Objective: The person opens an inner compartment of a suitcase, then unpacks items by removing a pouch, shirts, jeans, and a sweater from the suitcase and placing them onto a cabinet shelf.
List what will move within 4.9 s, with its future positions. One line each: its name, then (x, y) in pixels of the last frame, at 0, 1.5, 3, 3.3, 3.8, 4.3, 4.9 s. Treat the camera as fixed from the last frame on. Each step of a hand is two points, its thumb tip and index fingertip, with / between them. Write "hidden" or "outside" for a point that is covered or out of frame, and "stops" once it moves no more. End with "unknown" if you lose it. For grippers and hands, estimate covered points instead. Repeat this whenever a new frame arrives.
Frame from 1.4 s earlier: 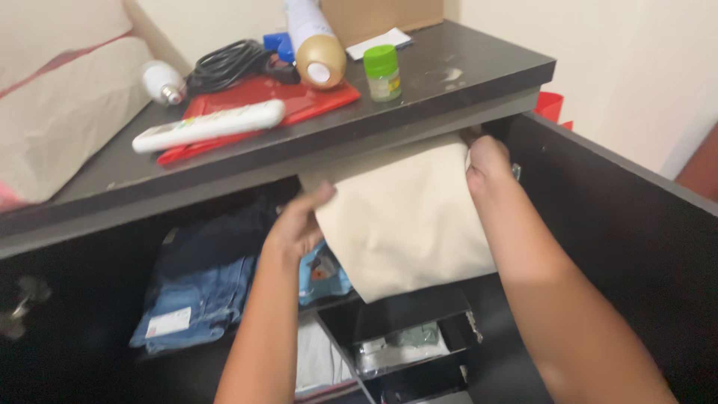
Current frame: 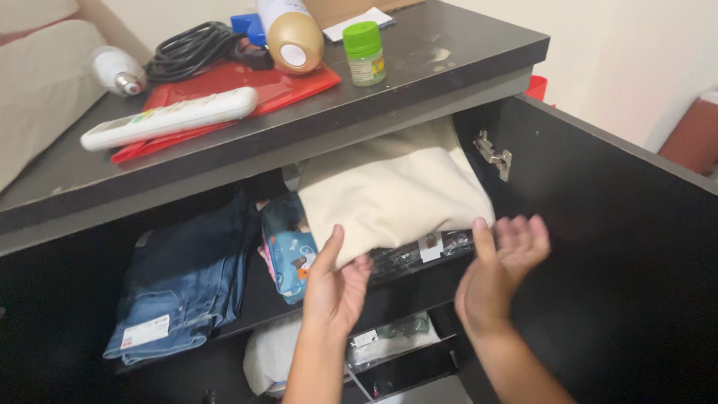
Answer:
left hand: (336, 229)/(347, 220) (336, 203)/(339, 188) (380, 213)/(324, 184) (389, 213)/(360, 173) (415, 350)/(349, 321) outside unknown
right hand: (483, 224)/(532, 213) (455, 203)/(471, 186) (445, 202)/(457, 158) (429, 212)/(409, 175) (414, 329)/(407, 290) outside outside

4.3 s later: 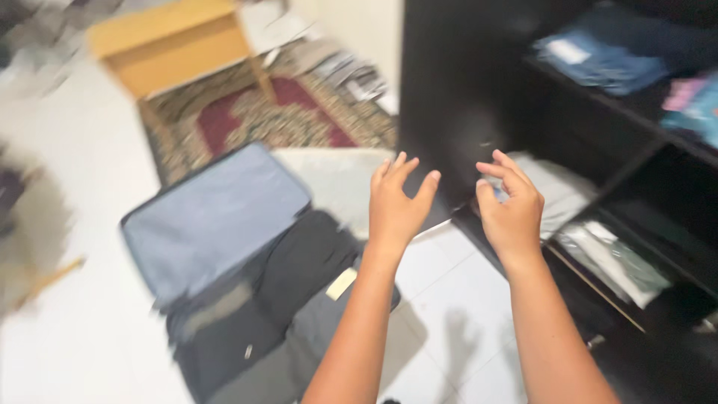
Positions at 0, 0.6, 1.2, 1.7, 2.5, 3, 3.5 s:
small folded black garment: (230, 346) (230, 346) (230, 346) (230, 346) (236, 322) (235, 315) (194, 290)
left hand: (439, 179)/(418, 162) (201, 269)/(189, 257) (149, 288)/(143, 281) (194, 315)/(174, 315) (166, 289)/(157, 315) (170, 288)/(189, 306) (163, 286)/(161, 281)
right hand: (484, 183)/(482, 166) (265, 251)/(261, 240) (207, 276)/(209, 246) (217, 304)/(225, 278) (226, 313)/(215, 310) (205, 304)/(209, 293) (196, 261)/(199, 262)

